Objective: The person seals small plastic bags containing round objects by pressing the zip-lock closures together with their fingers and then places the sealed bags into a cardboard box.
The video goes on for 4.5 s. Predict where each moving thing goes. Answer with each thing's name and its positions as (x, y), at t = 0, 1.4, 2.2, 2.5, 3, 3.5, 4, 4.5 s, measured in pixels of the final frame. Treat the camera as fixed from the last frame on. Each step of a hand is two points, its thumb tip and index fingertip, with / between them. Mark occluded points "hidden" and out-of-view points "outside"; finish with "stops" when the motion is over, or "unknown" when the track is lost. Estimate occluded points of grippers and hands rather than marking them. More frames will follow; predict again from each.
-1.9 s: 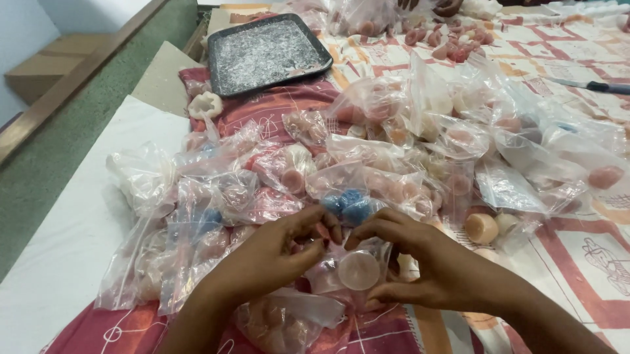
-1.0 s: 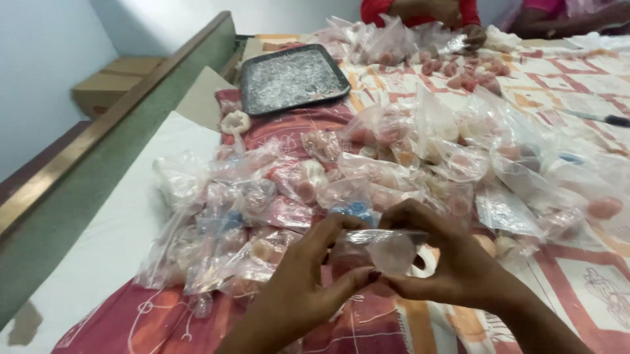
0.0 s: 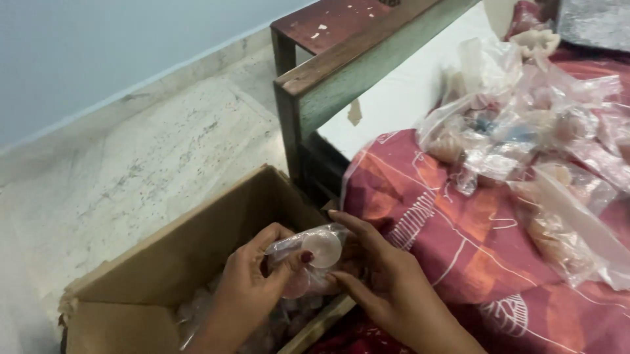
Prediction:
left hand: (308, 256)/(301, 252) (249, 289)/(255, 279) (380, 254)/(404, 236) outside outside outside outside outside
right hand: (338, 279)/(333, 215) (315, 272)/(306, 272) outside outside outside outside outside outside

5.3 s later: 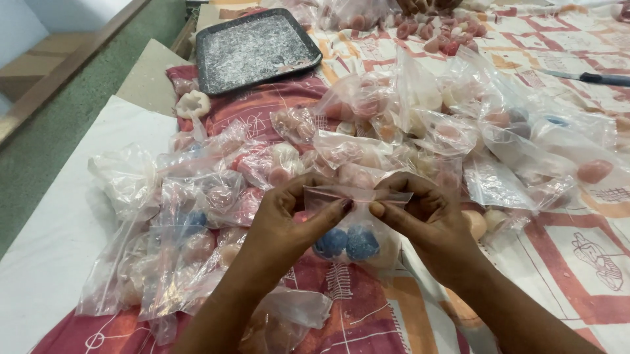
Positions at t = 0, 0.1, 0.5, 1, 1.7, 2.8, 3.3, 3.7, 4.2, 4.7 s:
small zip bag with two blue round pieces: (350, 227) (352, 229) (353, 227) (346, 222) (358, 231) (351, 223) (355, 226) (343, 219) (344, 214) (353, 232)
left hand: (344, 209)/(346, 198) (346, 211)/(349, 200) (337, 206)/(343, 198) (326, 196)/(336, 191) (326, 197)/(332, 185) (336, 210)/(338, 180) (344, 207)/(356, 191) (335, 200)/(344, 193) (331, 196)/(339, 176) (325, 198)/(350, 210)
right hand: (379, 210)/(378, 200) (376, 213)/(373, 202) (380, 208)/(379, 201) (384, 197)/(385, 193) (380, 211)/(365, 189) (374, 208)/(370, 192) (377, 207)/(370, 198) (378, 216)/(358, 205) (375, 205)/(361, 195) (385, 212)/(367, 196)

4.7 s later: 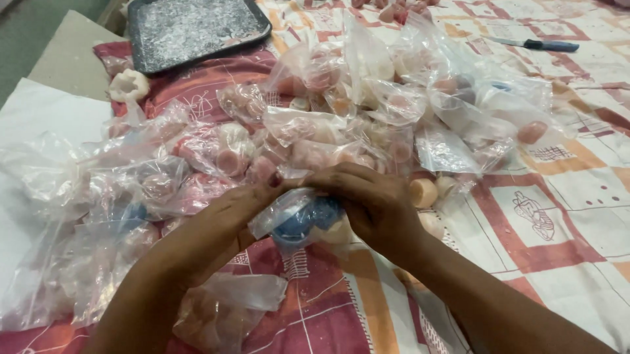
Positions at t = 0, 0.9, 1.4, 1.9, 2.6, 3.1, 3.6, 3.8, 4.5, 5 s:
small zip bag with two blue round pieces: (300, 215) (325, 215) (301, 239) (292, 236) (292, 236) (294, 244) (290, 247) (288, 246) (296, 245) (305, 238)
left hand: (268, 181)/(301, 192) (322, 232)/(314, 188) (297, 199)/(298, 196) (304, 210)/(293, 175) (303, 206)/(285, 176) (263, 172)/(289, 192) (283, 209)/(289, 194) (282, 211)/(284, 192) (273, 201)/(287, 203) (272, 216)/(290, 225)
right hand: (334, 192)/(312, 177) (349, 169)/(341, 165) (326, 232)/(317, 200) (328, 204)/(322, 194) (325, 204)/(319, 183) (313, 212)/(309, 203) (309, 219)/(312, 207) (312, 216)/(313, 209) (313, 241)/(309, 234) (364, 172)/(359, 158)

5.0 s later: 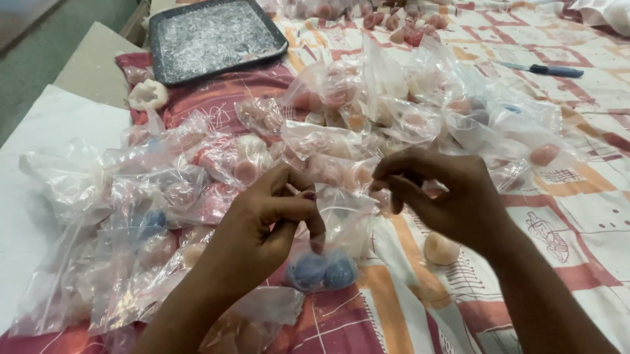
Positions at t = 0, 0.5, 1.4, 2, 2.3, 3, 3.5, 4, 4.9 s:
small zip bag with two blue round pieces: (328, 251) (325, 247) (323, 251) (325, 256) (322, 268) (319, 253) (330, 241) (312, 251) (317, 258)
peach hollow round piece: (439, 213) (438, 213) (388, 165) (356, 212) (347, 233) (332, 231) (327, 241) (312, 250) (315, 262)
left hand: (294, 227)/(314, 237) (305, 217)/(323, 213) (333, 256)/(326, 230) (316, 264)/(319, 241) (317, 274)/(315, 254) (305, 269)/(305, 246) (289, 240)/(294, 228) (272, 236)/(283, 190) (328, 246)/(320, 233)
right hand: (387, 187)/(383, 173) (441, 214)/(425, 206) (395, 195)/(393, 148) (378, 231)/(354, 183) (357, 246)/(334, 202) (356, 264)/(352, 235) (375, 228)/(375, 208) (365, 234)/(358, 218) (350, 247)/(353, 238)

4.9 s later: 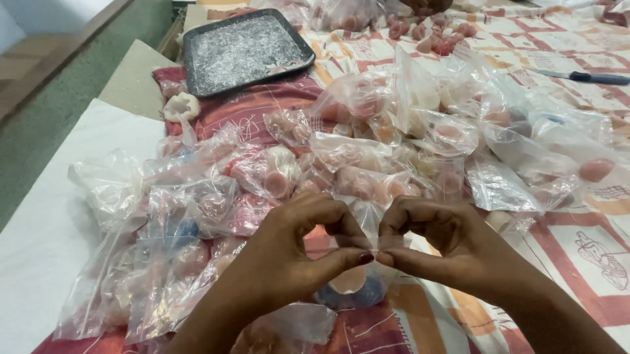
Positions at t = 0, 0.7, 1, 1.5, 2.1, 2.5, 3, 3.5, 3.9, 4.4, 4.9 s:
left hand: (363, 261)/(354, 248) (365, 256)/(362, 239) (362, 254)/(357, 239) (349, 250)/(345, 238) (348, 252)/(344, 240) (343, 254)/(340, 240) (346, 252)/(342, 240) (350, 249)/(345, 232) (336, 251)/(331, 237) stops
right hand: (385, 262)/(387, 253) (382, 260)/(386, 252) (388, 258)/(401, 253) (387, 258)/(403, 251) (372, 258)/(376, 252) (367, 261)/(365, 248) (369, 256)/(373, 252) (370, 251)/(369, 243) (373, 252)/(376, 246) (362, 255)/(362, 251) (368, 255)/(372, 247)

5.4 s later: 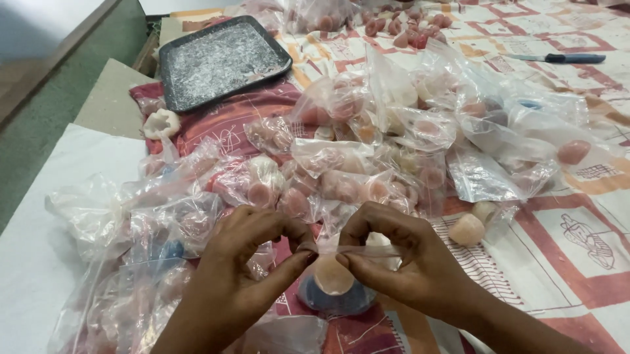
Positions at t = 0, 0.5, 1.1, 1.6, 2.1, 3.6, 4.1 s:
left hand: (310, 261)/(301, 247) (313, 265)/(306, 249) (318, 264)/(311, 250) (315, 262)/(309, 246) (314, 260)/(308, 245) (300, 248)/(291, 236) (303, 245)/(297, 229)
right hand: (346, 263)/(351, 254) (347, 260)/(348, 251) (342, 261)/(341, 252) (343, 259)/(343, 250) (340, 260)/(339, 248) (341, 257)/(342, 243) (340, 256)/(342, 241)

